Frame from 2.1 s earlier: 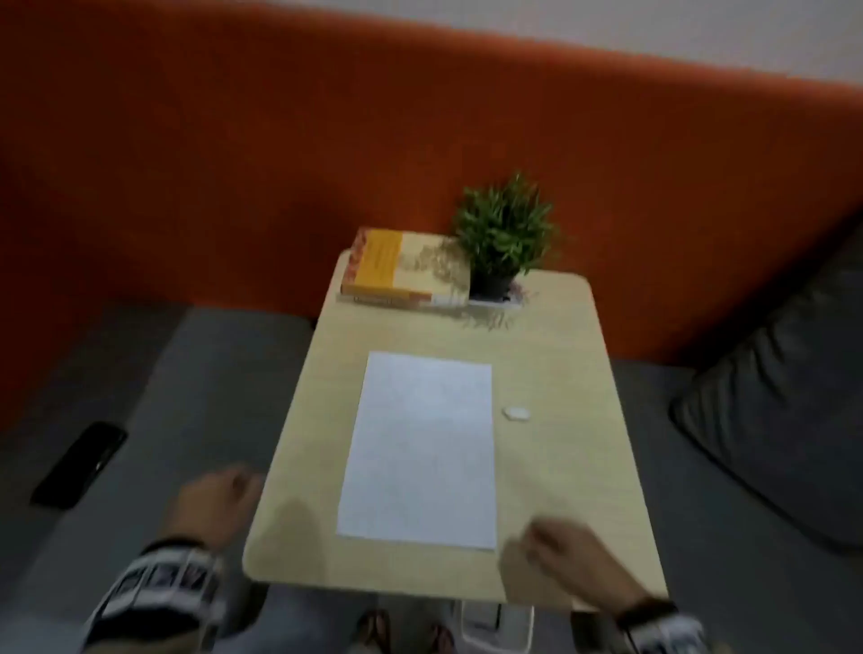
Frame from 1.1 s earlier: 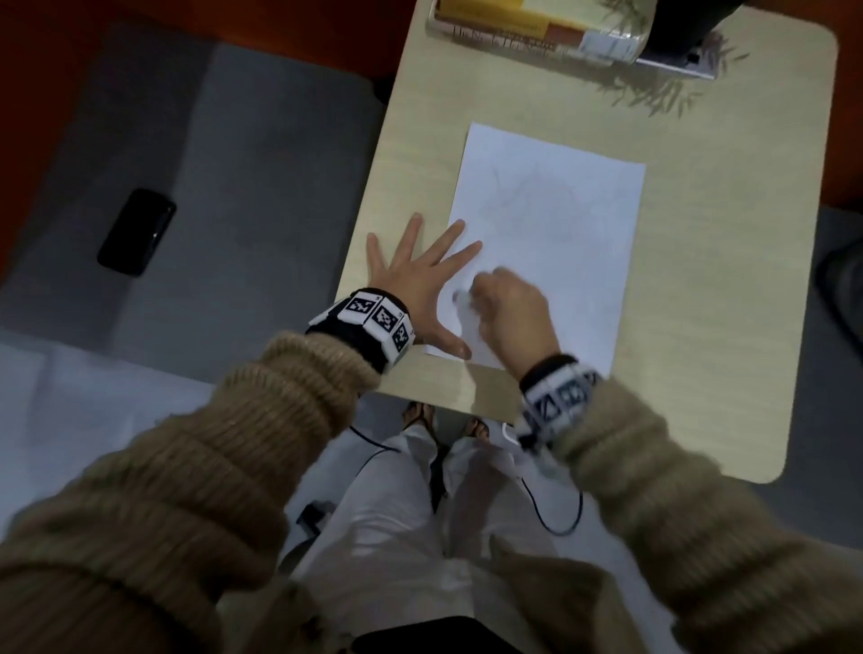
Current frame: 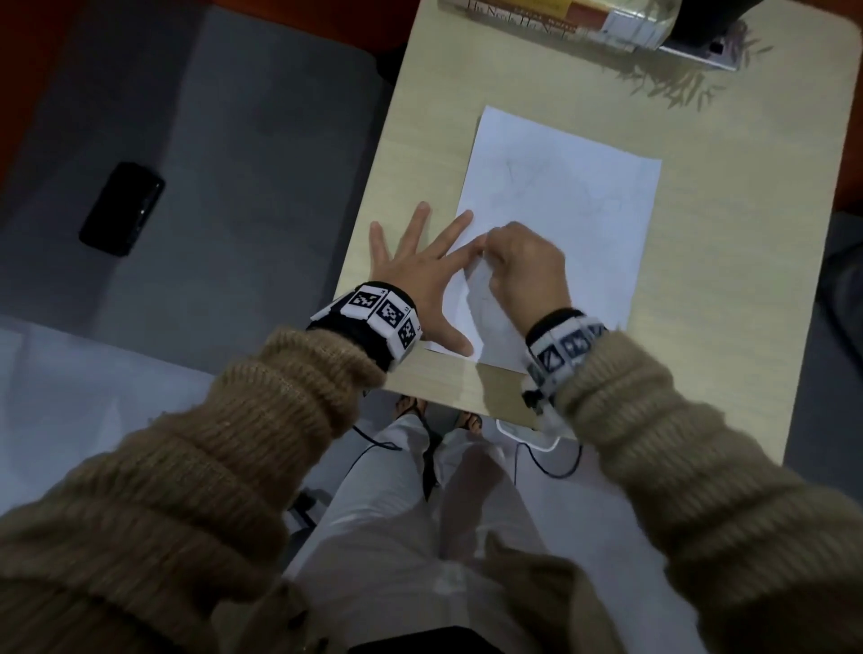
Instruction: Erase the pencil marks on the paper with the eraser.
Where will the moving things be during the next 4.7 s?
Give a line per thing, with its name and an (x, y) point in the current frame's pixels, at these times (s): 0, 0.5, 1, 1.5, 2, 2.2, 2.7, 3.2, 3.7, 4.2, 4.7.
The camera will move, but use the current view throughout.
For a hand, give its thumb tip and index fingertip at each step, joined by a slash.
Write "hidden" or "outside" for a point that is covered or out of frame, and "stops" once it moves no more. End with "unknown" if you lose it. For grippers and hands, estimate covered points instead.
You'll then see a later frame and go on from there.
small white eraser: (483, 252) (487, 274) (492, 294) (485, 225) (477, 295) (489, 219) (490, 271) (494, 247) (512, 220) (495, 290) (491, 294)
left hand: (472, 355)/(485, 234) (471, 353)/(486, 233) (489, 326)/(484, 208) (489, 327)/(484, 208) (486, 326)/(484, 208) (489, 327)/(484, 207) (489, 328)/(487, 211) (488, 325)/(488, 207) (486, 326)/(486, 208) (487, 327)/(487, 208) (492, 328)/(507, 212)
right hand: (495, 251)/(490, 266) (485, 301)/(488, 320) (503, 302)/(504, 318) (510, 239)/(496, 242) (487, 305)/(490, 320) (510, 228)/(504, 238) (501, 276)/(504, 298) (504, 251)/(505, 271) (529, 230)/(523, 236) (514, 308)/(508, 312) (499, 293)/(506, 307)

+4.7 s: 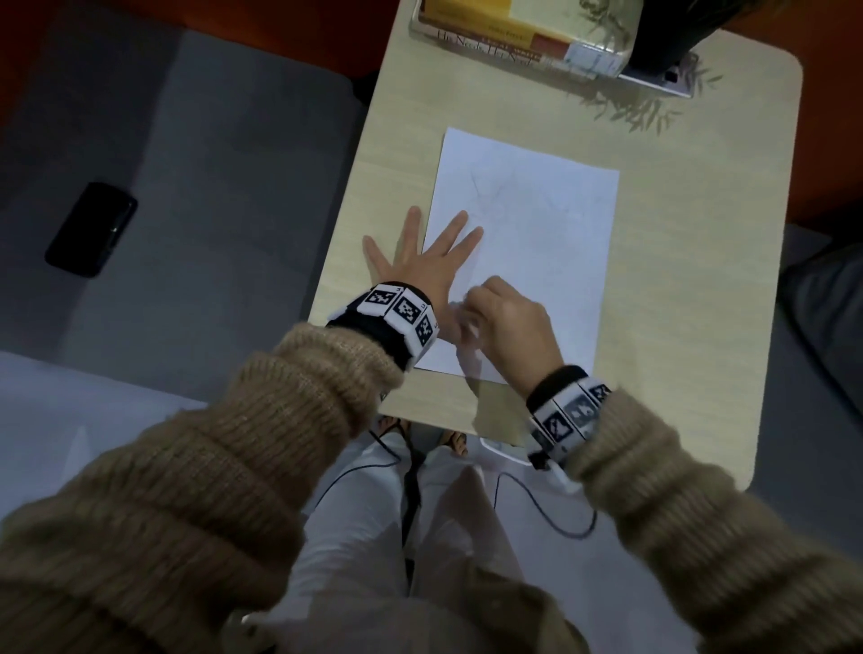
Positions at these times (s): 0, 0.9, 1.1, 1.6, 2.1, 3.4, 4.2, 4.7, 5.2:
small white eraser: (465, 310) (503, 231) (475, 295) (498, 253) (478, 306) (497, 276) (449, 354) (469, 290) (457, 359)
left hand: (469, 343)/(480, 230) (473, 347)/(478, 228) (475, 348)/(478, 228) (475, 348)/(478, 228) (473, 348)/(482, 232) (456, 372)/(476, 257) (455, 377)/(475, 258) stops
right hand: (474, 309)/(481, 323) (521, 233)/(514, 244) (491, 309)/(488, 320) (519, 265)/(511, 270) (493, 316)/(492, 331) (515, 285)/(512, 297) (462, 366)/(455, 373) (484, 295)/(476, 308) (470, 372)/(460, 378)

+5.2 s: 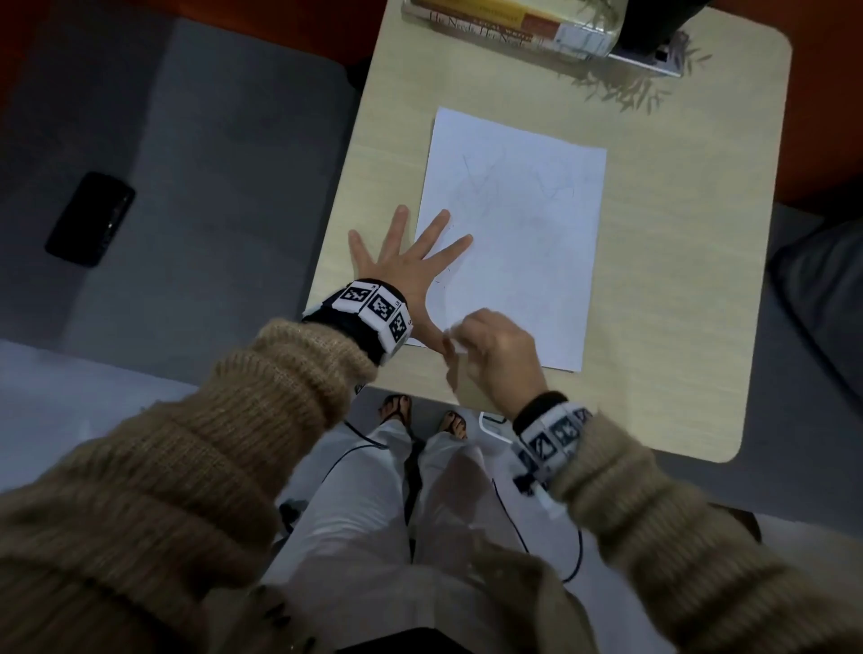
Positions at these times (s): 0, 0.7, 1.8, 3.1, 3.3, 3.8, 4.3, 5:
small white eraser: (453, 336) (525, 283) (519, 277) (533, 271) (518, 335) (530, 300) (542, 265) (546, 318)
left hand: (453, 356)/(470, 238) (515, 345)/(525, 235) (511, 349)/(525, 234) (525, 360)/(536, 240) (522, 362)/(535, 242) (519, 339)/(545, 236) (536, 353)/(547, 234) (555, 354)/(552, 245)
right hand: (466, 347)/(456, 354) (530, 283)/(537, 294) (529, 282)/(525, 294) (548, 288)/(541, 286) (535, 359)/(528, 354) (532, 325)/(531, 336) (557, 280)/(550, 279) (557, 325)/(557, 338)

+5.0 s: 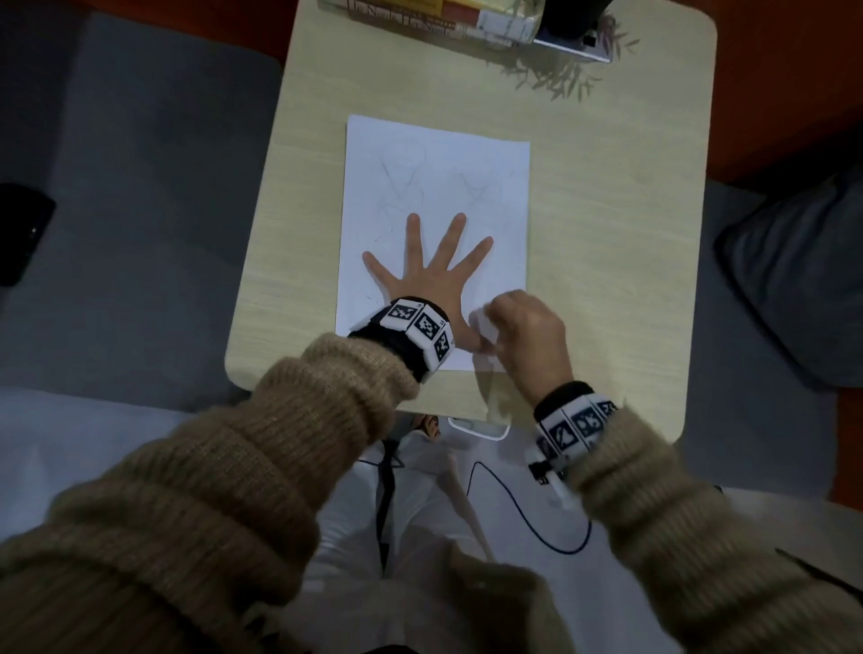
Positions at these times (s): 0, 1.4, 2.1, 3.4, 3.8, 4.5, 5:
white sheet of paper: (433, 243) (433, 240) (433, 241) (419, 289) stops
small white eraser: (485, 313) (472, 313) (455, 335) (450, 265) (439, 289) (477, 273) (466, 295)
left hand: (498, 348)/(489, 237) (474, 362)/(488, 249) (465, 360)/(488, 249) (458, 333)/(459, 218) (445, 323)/(458, 217) (471, 344)/(480, 229) (463, 344)/(486, 230)
right hand: (496, 320)/(497, 333) (482, 339)/(476, 336) (469, 364)/(462, 354) (467, 283)/(459, 287) (454, 319)/(448, 315) (493, 293)/(483, 291) (476, 314)/(472, 314)

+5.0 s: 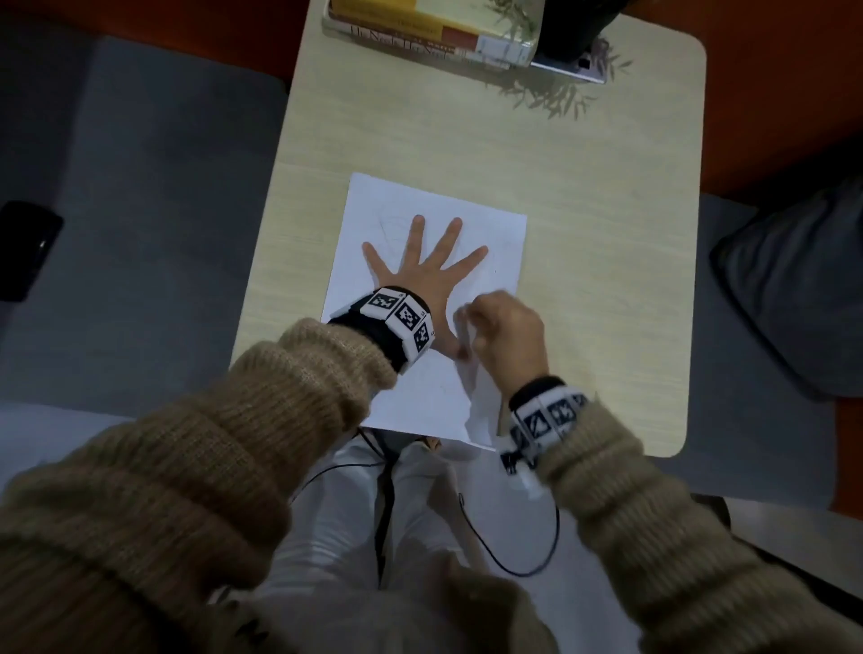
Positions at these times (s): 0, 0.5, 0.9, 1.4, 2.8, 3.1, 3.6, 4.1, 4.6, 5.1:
white sheet of paper: (421, 309) (396, 297) (396, 296) (394, 293) (394, 293) (394, 293) (393, 294) (394, 282) stops
small white eraser: (467, 312) (472, 259) (472, 241) (455, 310) (472, 312) (471, 320) (499, 258) (467, 316) (486, 271) (471, 313)
left hand: (463, 359)/(485, 249) (482, 335)/(466, 228) (481, 334)/(463, 225) (462, 329)/(466, 226) (475, 339)/(492, 246) (476, 340)/(490, 246) (479, 339)/(492, 246) (466, 344)/(454, 231) (465, 347)/(454, 231) (465, 356)/(473, 250)
right hand: (476, 330)/(472, 331) (489, 273)/(482, 278) (491, 252)/(483, 255) (471, 330)/(463, 329) (488, 326)/(484, 330) (485, 337)/(479, 338) (515, 269)/(507, 272) (475, 334)/(479, 335) (499, 283)/(492, 285) (483, 326)/(487, 330)

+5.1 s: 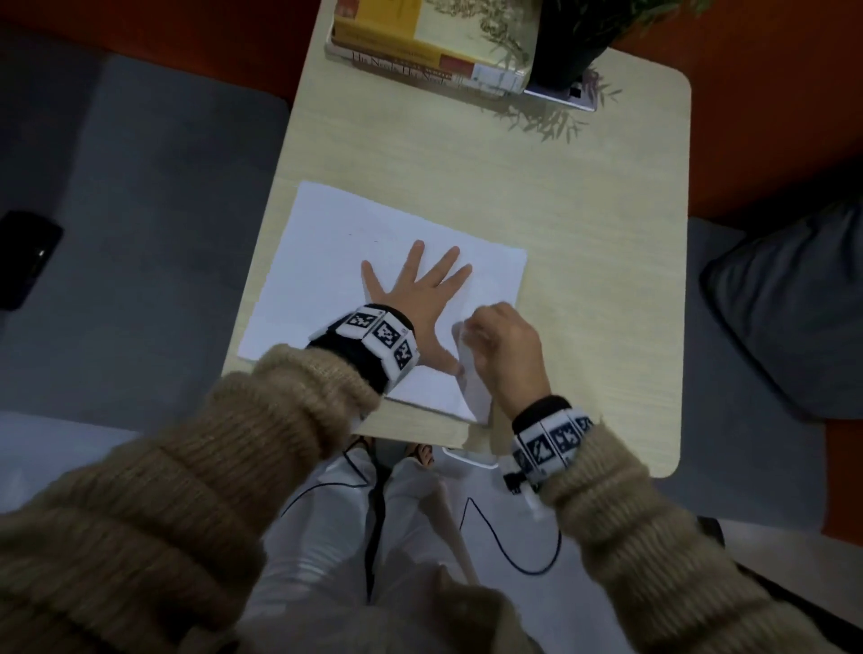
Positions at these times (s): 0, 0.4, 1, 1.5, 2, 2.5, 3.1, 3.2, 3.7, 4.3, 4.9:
small white eraser: (464, 329) (456, 315) (460, 288) (462, 335) (478, 275) (465, 320) (491, 273) (491, 282) (474, 330) (474, 339) (504, 294)
left hand: (457, 371)/(467, 267) (467, 359)/(464, 255) (467, 360)/(465, 253) (477, 356)/(478, 259) (478, 364)/(477, 259) (475, 359)/(477, 260) (482, 367)/(485, 262) (488, 368)/(490, 264) (481, 358)/(490, 260) (485, 362)/(490, 261) (490, 372)/(491, 265)
right hand: (475, 341)/(479, 345) (467, 319)/(465, 325) (472, 291)/(465, 295) (473, 344)/(468, 346) (490, 275)/(483, 280) (474, 328)/(470, 331) (498, 275)/(492, 275) (498, 286)/(493, 288) (485, 341)/(477, 340) (482, 350)/(478, 344) (512, 303)/(505, 301)

